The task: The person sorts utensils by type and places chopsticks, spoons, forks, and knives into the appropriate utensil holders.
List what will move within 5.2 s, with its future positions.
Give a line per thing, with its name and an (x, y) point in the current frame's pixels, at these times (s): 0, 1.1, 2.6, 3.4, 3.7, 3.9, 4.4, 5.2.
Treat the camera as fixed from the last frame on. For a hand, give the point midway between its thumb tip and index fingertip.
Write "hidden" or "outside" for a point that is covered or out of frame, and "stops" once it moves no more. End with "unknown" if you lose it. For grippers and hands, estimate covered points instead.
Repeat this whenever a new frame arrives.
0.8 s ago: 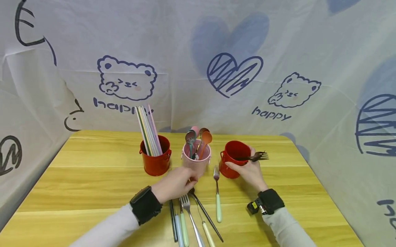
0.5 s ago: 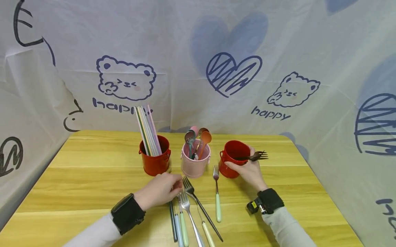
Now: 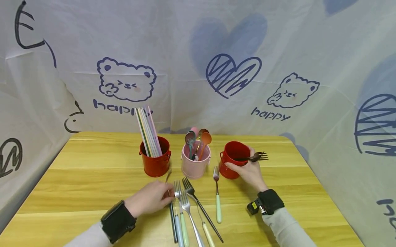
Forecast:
dark green-handled fork: (171, 209) (169, 210) (168, 183) (181, 168) (198, 160) (210, 157) (230, 142) (245, 144)
left hand: (173, 195) (174, 198) (171, 178) (181, 168) (196, 161) (209, 154) (230, 142) (243, 144)

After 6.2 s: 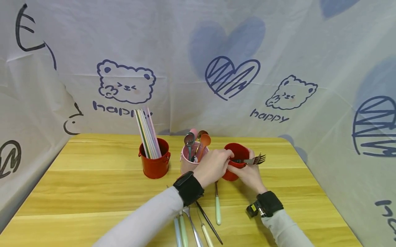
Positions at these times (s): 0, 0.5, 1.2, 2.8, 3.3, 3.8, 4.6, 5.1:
light blue-handled fork: (176, 221) (176, 221) (176, 221) hidden (175, 220) (171, 220) (172, 202) (182, 189)
left hand: (229, 157) (220, 171) (206, 182) unknown

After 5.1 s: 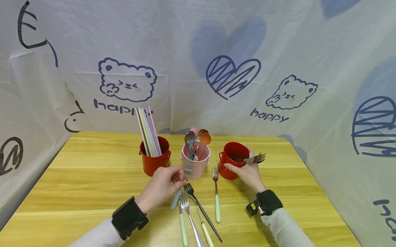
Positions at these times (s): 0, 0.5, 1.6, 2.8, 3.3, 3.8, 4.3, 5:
light blue-handled fork: (182, 187) (203, 170) (233, 136) (234, 144) stops
large light green-handled fork: (181, 216) (181, 216) (181, 216) (181, 216) (181, 216) (181, 216) (181, 216) (183, 228)
left hand: (184, 180) (206, 167) (235, 136) (226, 163) (210, 173) (199, 192) (203, 208) (196, 210)

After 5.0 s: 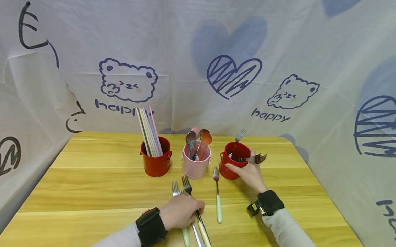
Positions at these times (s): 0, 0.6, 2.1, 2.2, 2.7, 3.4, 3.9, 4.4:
cream-handled fork: (199, 222) (196, 218) (195, 207) (195, 205) (199, 193) (215, 175) (224, 148) (237, 138)
large light green-handled fork: (184, 228) (182, 225) (179, 220) stops
left hand: (197, 210) (192, 208) (194, 196) (195, 195) (202, 189) (216, 169) (226, 147) (239, 136)

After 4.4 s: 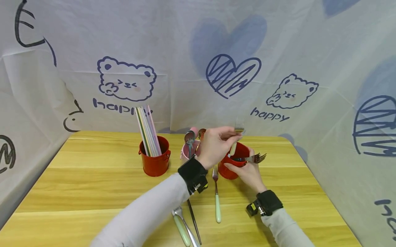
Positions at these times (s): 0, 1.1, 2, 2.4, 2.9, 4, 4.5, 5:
cream-handled fork: (236, 138) (248, 158) stops
left hand: (238, 135) (231, 156) (218, 179) (218, 185) (219, 189) (212, 186) (212, 189) (210, 189)

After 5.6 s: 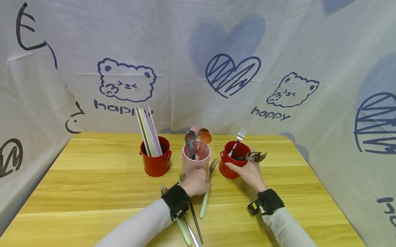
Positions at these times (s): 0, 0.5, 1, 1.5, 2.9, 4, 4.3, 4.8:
small mint-handled fork: (208, 189) (209, 179) (215, 168) (223, 150) (248, 156) hidden hidden hidden
left hand: (205, 182) (209, 174) (216, 165) (224, 149) (234, 150) (200, 193) (189, 212) (184, 215)

